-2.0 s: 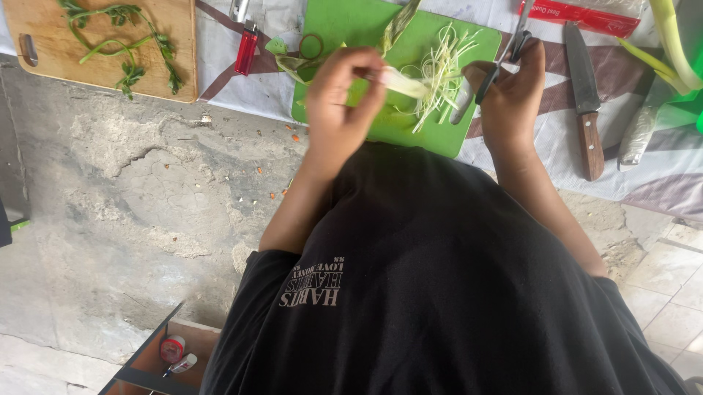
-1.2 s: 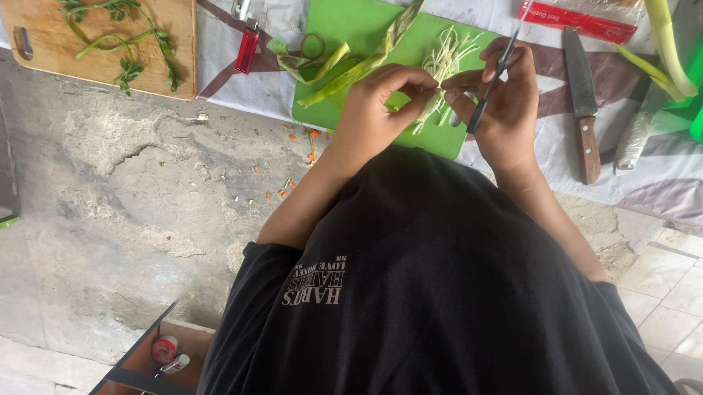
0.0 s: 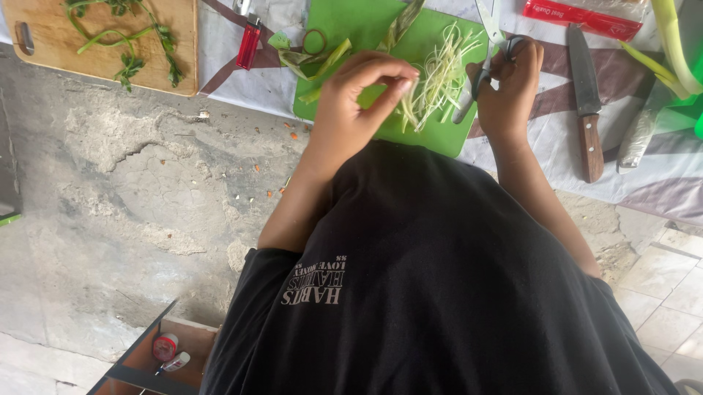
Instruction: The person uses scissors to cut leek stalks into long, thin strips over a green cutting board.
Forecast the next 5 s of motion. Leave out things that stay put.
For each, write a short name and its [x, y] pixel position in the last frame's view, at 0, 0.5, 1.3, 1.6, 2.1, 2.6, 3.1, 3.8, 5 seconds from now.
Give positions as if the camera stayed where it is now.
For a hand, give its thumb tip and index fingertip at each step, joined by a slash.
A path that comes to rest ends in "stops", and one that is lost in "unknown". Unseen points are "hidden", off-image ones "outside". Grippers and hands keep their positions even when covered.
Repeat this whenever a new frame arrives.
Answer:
black-handled scissors: [495, 42] [500, 64] [485, 53] [494, 60] [497, 64] [493, 52] [512, 64] [498, 68] [511, 46]
pale leek piece: [411, 99] [441, 97] [402, 156] [427, 96] [441, 100] [417, 105] [442, 91] [443, 99] hidden
left hand: [407, 81]/[413, 75] [441, 97]/[444, 74] [370, 103]/[335, 93] [434, 82]/[418, 79] [433, 100]/[422, 97] [366, 105]/[325, 110] [437, 87]/[412, 79] [441, 98]/[429, 90] [415, 86]/[414, 55]
right hand: [472, 70]/[500, 57] [455, 93]/[494, 55] [472, 77]/[496, 62] [465, 83]/[496, 64] [454, 93]/[485, 72] [481, 78]/[504, 65] [459, 96]/[494, 76] [458, 93]/[491, 67] [488, 74]/[515, 62]

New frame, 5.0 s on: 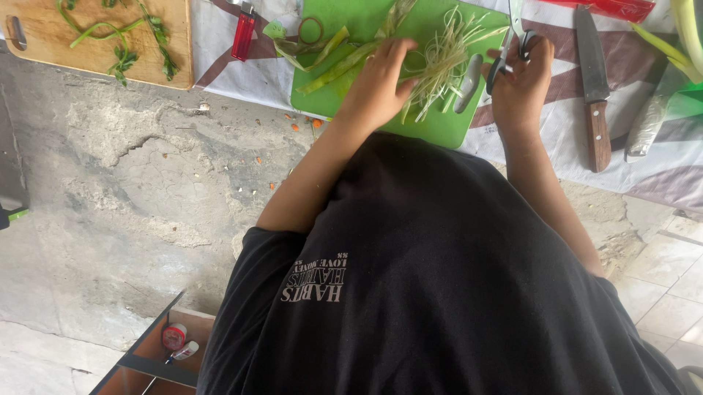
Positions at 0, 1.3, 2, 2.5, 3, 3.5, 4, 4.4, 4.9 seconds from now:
black-handled scissors: [514, 35] [476, 71] [411, 54] [413, 53] [481, 8] [360, 82] [338, 56] [353, 32] [398, 19]
green leek leaf: [323, 50] [332, 53] outside [34, 10] [218, 27] [214, 15] [197, 6] outside [180, 15]
pile of thin leek strips: [443, 64] [457, 66] [353, 49] stops
left hand: [414, 78]/[412, 45] [350, 68]/[346, 45] outside outside [276, 47]/[268, 34] [277, 41]/[266, 36] [271, 40]/[265, 35] [272, 38]/[264, 35] [311, 67]/[304, 40]
right hand: [489, 64]/[517, 52] [443, 95]/[442, 93] [371, 95]/[365, 88] [340, 85]/[356, 67] [424, 5]/outside [365, 96]/[363, 128] [343, 71]/[352, 106] [346, 71]/[341, 72] [335, 51]/[368, 26]

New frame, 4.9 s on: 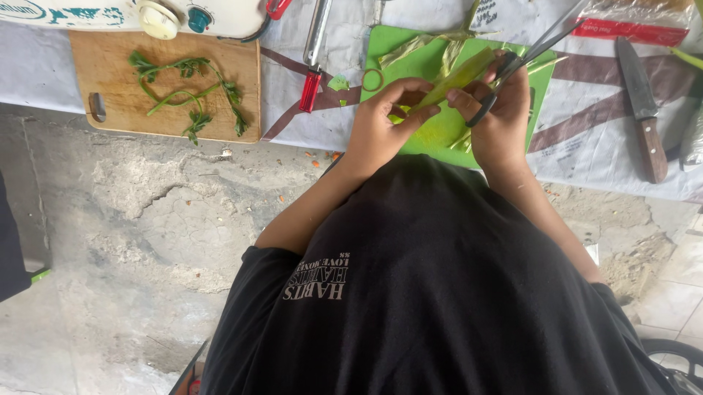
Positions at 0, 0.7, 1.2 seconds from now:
black-handled scissors: [521, 61] [530, 73] [511, 133]
green leek leaf: [453, 81] [429, 59] [443, 52]
left hand: [434, 111]/[426, 88] [437, 86]/[444, 79] [443, 62]/[452, 61]
right hand: [452, 94]/[486, 70] [525, 105]/[500, 112] [528, 170]/[510, 170]

